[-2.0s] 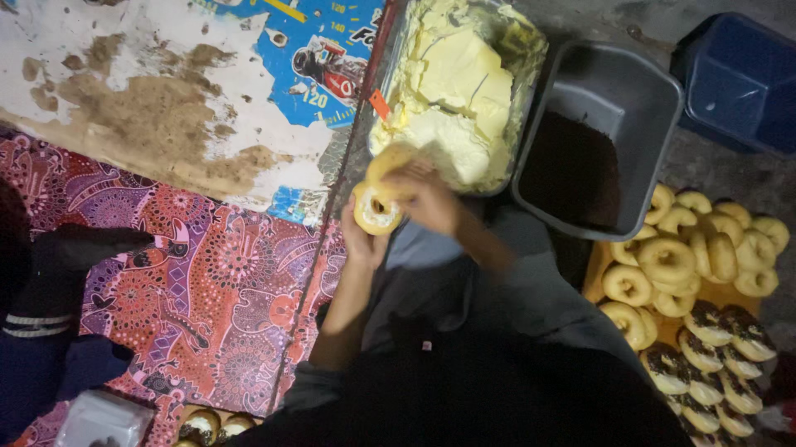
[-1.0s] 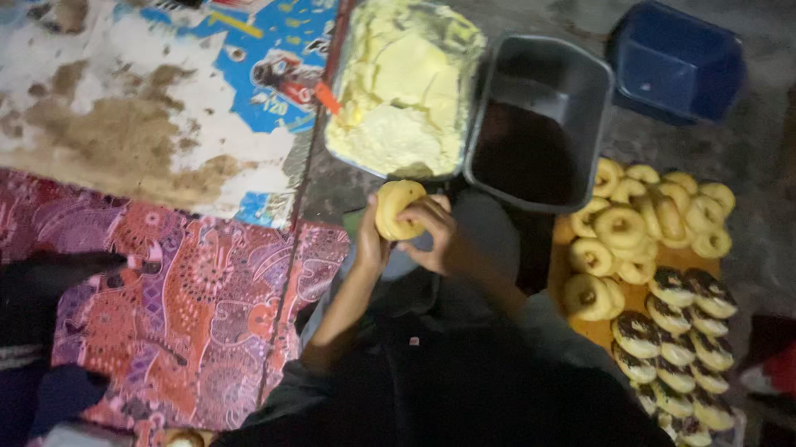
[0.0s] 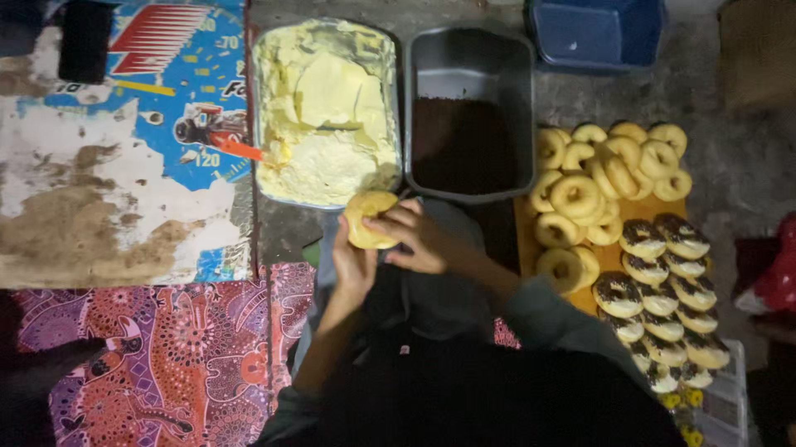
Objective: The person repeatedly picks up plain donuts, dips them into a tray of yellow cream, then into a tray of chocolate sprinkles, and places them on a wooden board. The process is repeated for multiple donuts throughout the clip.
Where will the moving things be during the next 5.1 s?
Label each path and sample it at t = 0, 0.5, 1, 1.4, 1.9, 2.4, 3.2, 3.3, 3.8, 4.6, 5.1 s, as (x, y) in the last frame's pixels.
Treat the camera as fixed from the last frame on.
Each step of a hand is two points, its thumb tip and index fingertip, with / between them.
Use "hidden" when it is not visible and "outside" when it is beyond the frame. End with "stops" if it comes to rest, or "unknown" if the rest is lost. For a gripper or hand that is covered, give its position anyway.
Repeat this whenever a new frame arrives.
ring donut, cream and sprinkle topping: (374, 219) (442, 148) (553, 268) (597, 382) (585, 376) (586, 379) stops
ring donut, cream and sprinkle topping: (356, 221) (381, 231) (377, 237) (384, 236) (389, 240) (464, 147) (580, 263) (612, 301) (590, 355) (583, 349) (579, 345)
ring donut, cream and sprinkle topping: hidden hidden hidden hidden hidden hidden hidden hidden hidden (566, 267) (417, 207)
left hand: (336, 217)/(362, 201) (353, 229)/(377, 217) (350, 235)/(372, 220) (359, 230)/(384, 215) (364, 235)/(391, 224) (377, 207)/(393, 206) (370, 209)/(390, 204) (371, 210)/(392, 205) (371, 214)/(394, 209) (363, 218)/(381, 211) (364, 234)/(400, 225)
right hand: (400, 249)/(380, 220) (437, 158)/(436, 155) (573, 283)/(571, 259) (613, 402)/(625, 397) (625, 366)/(642, 368) (472, 143)/(469, 133) (610, 271)/(605, 259) (638, 319)/(642, 310) (613, 364)/(616, 359) (568, 261)/(587, 234) (408, 243)/(411, 205)

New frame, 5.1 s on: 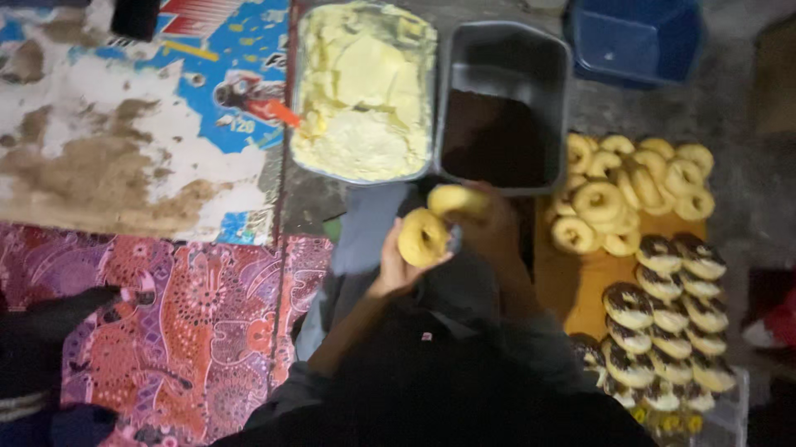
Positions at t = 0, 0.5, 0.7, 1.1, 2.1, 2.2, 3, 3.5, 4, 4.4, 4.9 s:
ring donut, cream and sprinkle topping: (456, 202) (371, 166) (373, 168) (381, 155) (400, 202) (446, 162) (568, 229) (599, 339) (601, 347) stops
ring donut, cream and sprinkle topping: (423, 237) (351, 215) (350, 214) (353, 209) (374, 204) (388, 211) (412, 226) (420, 228) (468, 266) (485, 158) (554, 211)
left hand: (399, 223)/(434, 219) (327, 216)/(345, 200) (319, 214)/(345, 197) (329, 217)/(345, 199) (350, 201)/(375, 186) (357, 209)/(382, 195) (383, 219)/(409, 209) (395, 220)/(420, 206) (458, 237)/(477, 245) (414, 199)/(432, 197) (408, 204)/(432, 205)
right hand: (443, 236)/(450, 200) (372, 194)/(364, 174) (374, 198)/(362, 178) (373, 171)/(366, 154) (416, 230)/(398, 203) (458, 177)/(447, 152) (604, 233)/(591, 224) (624, 354)/(631, 350) (493, 252)/(477, 236) (486, 155)/(486, 145) (586, 217)/(574, 205)

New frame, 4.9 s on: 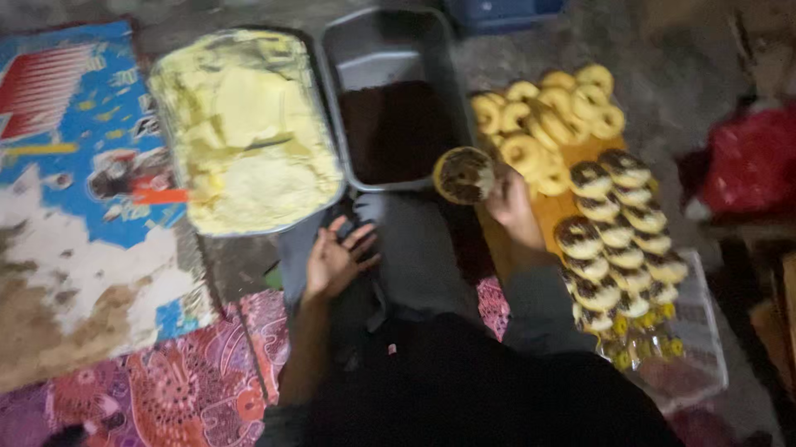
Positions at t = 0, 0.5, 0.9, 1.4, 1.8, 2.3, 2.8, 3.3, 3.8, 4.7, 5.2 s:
ring donut, cream and sprinkle topping: (464, 176) (549, 238) (553, 243) (555, 242) (555, 245) (545, 243) stops
ring donut, cream and sprinkle topping: hidden hidden hidden hidden hidden hidden hidden hidden hidden (462, 199) (298, 273)
ring donut, cream and sprinkle topping: hidden hidden hidden hidden hidden hidden hidden hidden hidden (438, 200) (289, 272)
darker golden-brown donut: hidden (570, 118) (570, 118) (570, 118) (570, 118) (570, 118) (570, 118) (590, 103) (581, 104) (566, 115) (566, 115)
left hand: (322, 230)/(347, 219) (317, 235)/(343, 222) (329, 238)/(353, 225) (332, 244)/(356, 229) (333, 241)/(356, 227) (342, 237)/(366, 226) (346, 241)/(367, 229) (344, 236)/(367, 224) (338, 234)/(361, 221) (345, 242)/(369, 224) (266, 270)/(293, 240)
right hand: (495, 170)/(481, 161) (565, 242)/(567, 231) (560, 279)/(592, 254) (540, 262)/(586, 230) (539, 260)/(581, 232) (419, 290)/(437, 245) (562, 158)/(572, 157) (570, 108)/(593, 105) (562, 116)/(568, 110) (449, 193)/(448, 174) (320, 279)/(297, 263)

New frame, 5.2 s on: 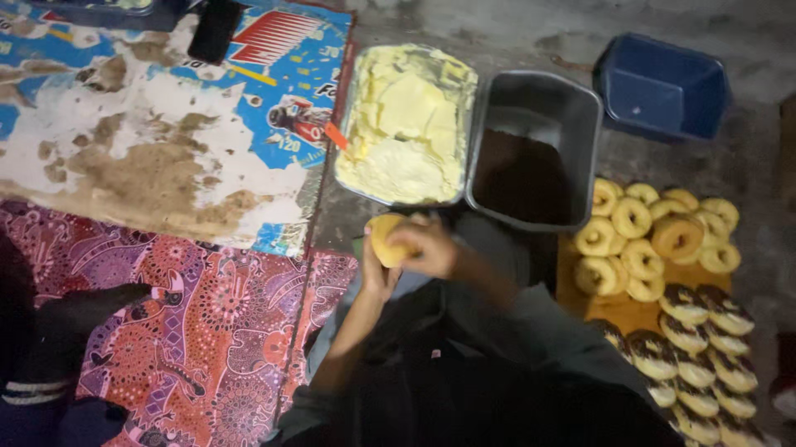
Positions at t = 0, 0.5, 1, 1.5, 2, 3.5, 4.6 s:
ring donut, cream and sprinkle topping: (392, 240) (374, 208) (393, 179) (416, 209) (436, 214) (675, 316) (655, 326)
ring donut, cream and sprinkle topping: (378, 242) (373, 230) (375, 231) (381, 231) (414, 210) (413, 237) (522, 181)
left hand: (365, 230)/(393, 220) (343, 221)/(371, 209) (341, 223)/(368, 209) (350, 218)/(380, 207) (401, 211)/(419, 195) (392, 223)/(420, 219) (411, 223)/(430, 222)
right hand: (405, 254)/(396, 230) (385, 219)/(377, 205) (386, 205)/(381, 188) (409, 241)/(399, 211) (442, 231)/(448, 208) (686, 335)/(699, 324) (518, 181)/(521, 175)

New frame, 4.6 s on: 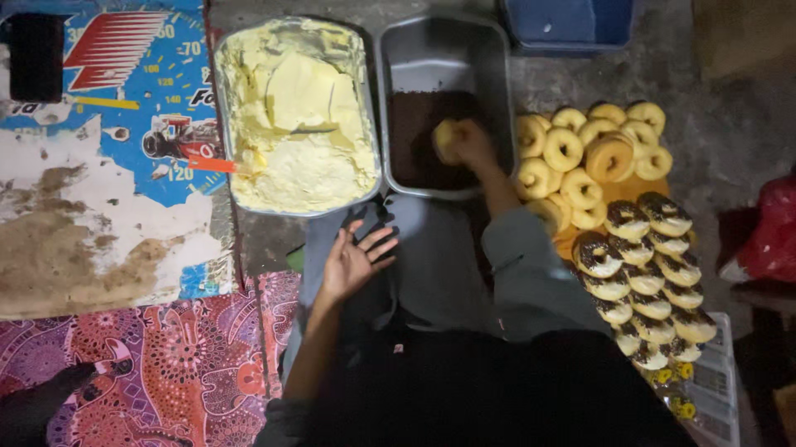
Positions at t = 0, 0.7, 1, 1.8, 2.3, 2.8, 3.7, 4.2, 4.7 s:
ring donut, cream and sprinkle topping: (449, 142) (571, 201) (575, 246) (574, 257) stops
left hand: (342, 230)/(363, 221) (537, 379)/(544, 374) (569, 393)/(594, 386) outside outside outside (491, 337)/(492, 298) (386, 306)/(364, 278) (388, 302)/(365, 275)
right hand: (445, 143)/(447, 135) (589, 215)/(583, 204) (596, 249)/(600, 237) (605, 276)/(611, 271) (629, 292)/(639, 288) (634, 290)/(645, 289) (606, 279)/(650, 260) (601, 271)/(638, 237) (600, 253)/(624, 231)

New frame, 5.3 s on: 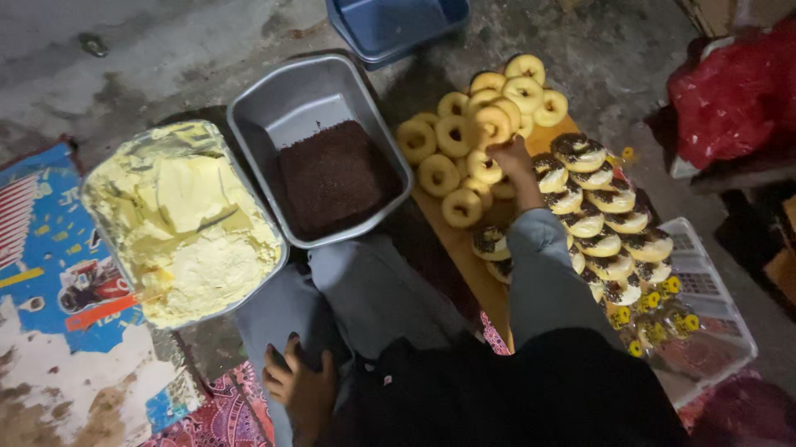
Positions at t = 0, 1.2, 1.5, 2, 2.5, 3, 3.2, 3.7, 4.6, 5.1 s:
plain yellow ring donut: hidden hidden hidden hidden (457, 207) (306, 292) (248, 368) (208, 295) (211, 342) (218, 345)
plain yellow ring donut: hidden hidden hidden hidden hidden (284, 341) (256, 360) (232, 335) (212, 341) (218, 330)
left hand: (326, 352)/(290, 338) (323, 351)/(288, 337) (325, 350)/(288, 335) (325, 351)/(287, 337) (309, 346)/(291, 337) (260, 344)/(291, 314) (227, 363)/(259, 326) (197, 354)/(217, 322) (187, 354)/(206, 321) (198, 346)/(216, 316)
right hand: (486, 148)/(509, 135) (494, 121)/(504, 111) (454, 204)/(462, 182) (461, 160)/(473, 149) (457, 205)/(455, 184) (312, 335)/(309, 301) (278, 393)/(254, 369) (226, 314)/(201, 308) (243, 334)/(208, 345) (245, 344)/(210, 348)

